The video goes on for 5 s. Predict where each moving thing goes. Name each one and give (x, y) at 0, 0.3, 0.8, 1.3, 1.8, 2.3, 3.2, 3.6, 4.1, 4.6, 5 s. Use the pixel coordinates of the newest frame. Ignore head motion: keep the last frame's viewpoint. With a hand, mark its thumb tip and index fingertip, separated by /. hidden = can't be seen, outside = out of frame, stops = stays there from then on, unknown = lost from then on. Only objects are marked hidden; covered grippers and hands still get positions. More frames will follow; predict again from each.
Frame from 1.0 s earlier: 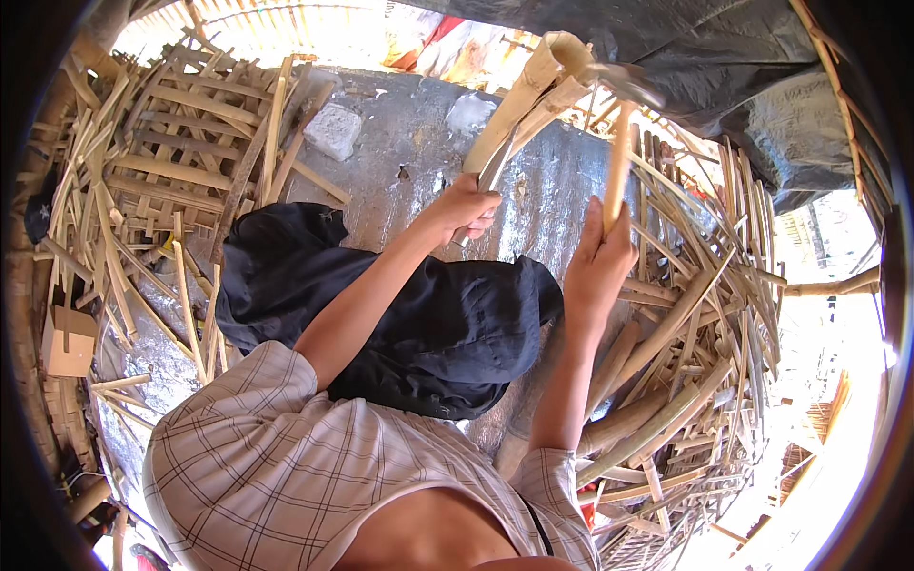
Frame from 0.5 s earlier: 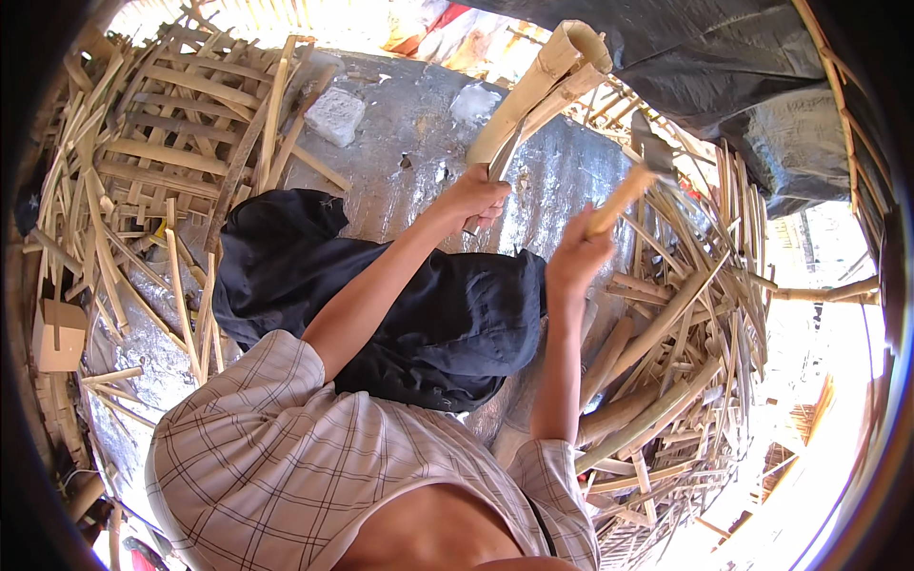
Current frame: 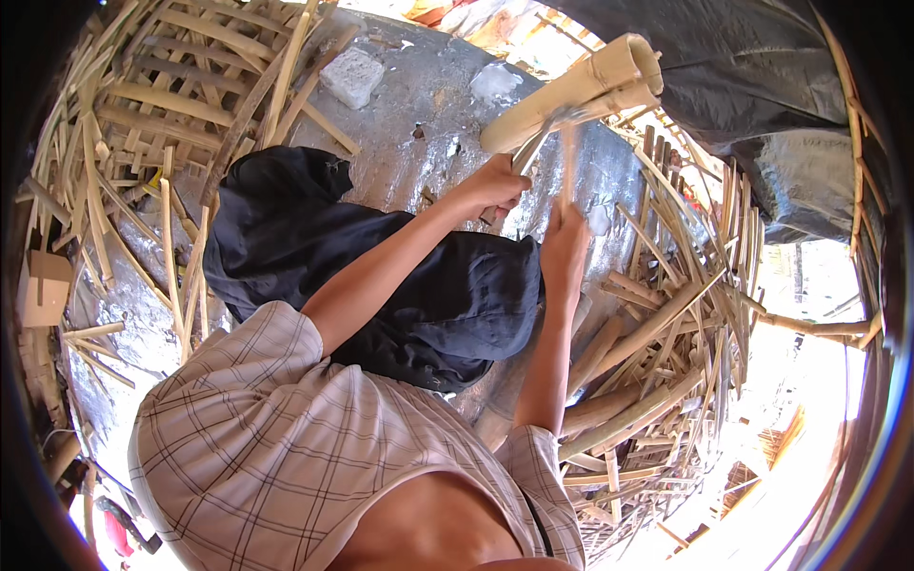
wooden-handled hammer: (567, 164) (645, 185) (604, 204) (519, 238) (551, 226) (541, 175) (546, 173) (526, 174) (522, 174) (531, 174) (524, 178)
metal splitting knife: (521, 163) (519, 168) (529, 177) (489, 168) (488, 185) (491, 178) (485, 178) stops
thick split bamboo pole: (574, 96) (575, 104) (589, 122) (552, 80) (543, 94) (542, 96) (542, 93) (542, 89) (540, 87) (530, 79) (540, 85)
left hand: (531, 185)/(519, 184) (524, 196)/(514, 196) (529, 206)/(523, 203) (499, 190)/(493, 177) (505, 199)/(493, 198) (504, 198)/(497, 194) (498, 201)/(490, 202) (501, 195)/(490, 199) (499, 198)/(488, 204) (493, 194)/(482, 198) (498, 200)/(486, 207)
right hand: (564, 197)/(561, 214) (596, 207)/(586, 220) (568, 224)/(566, 234) (503, 266)/(497, 288) (543, 259)/(529, 281) (537, 218)/(536, 234) (534, 210)/(534, 230) (520, 211)/(524, 230) (519, 212)/(522, 226) (531, 212)/(536, 226) (520, 212)/(524, 229)

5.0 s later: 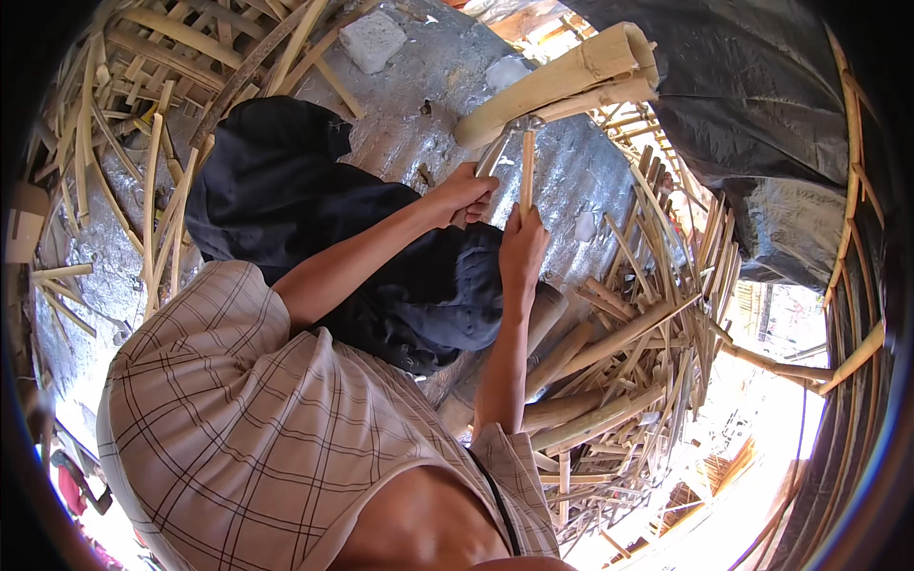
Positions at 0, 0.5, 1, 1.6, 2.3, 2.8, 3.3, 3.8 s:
wooden-handled hammer: (527, 171) (505, 175) (527, 180) (564, 162) (516, 170) (508, 177) (495, 166) (489, 166)
metal splitting knife: (486, 166) (482, 175) (480, 172) (474, 175) (482, 159) (475, 162) (463, 157) (452, 143)
thick split bamboo pole: (561, 86) (567, 100) (561, 94) (557, 105) (568, 89) (570, 102) (540, 80) (525, 63)
left hand: (497, 189)/(485, 194) (496, 192)/(485, 196) (489, 193)/(479, 195) (481, 199)/(471, 199) (491, 179)/(479, 182) (482, 183)/(472, 183) (467, 178)/(456, 178) (459, 156)/(447, 160)
right hand: (517, 204)/(517, 221) (514, 204)/(520, 214) (524, 216)/(527, 229) (548, 201)/(543, 221) (511, 196)/(512, 205) (505, 207)/(505, 218) (488, 199)/(495, 204) (484, 197)/(490, 203)

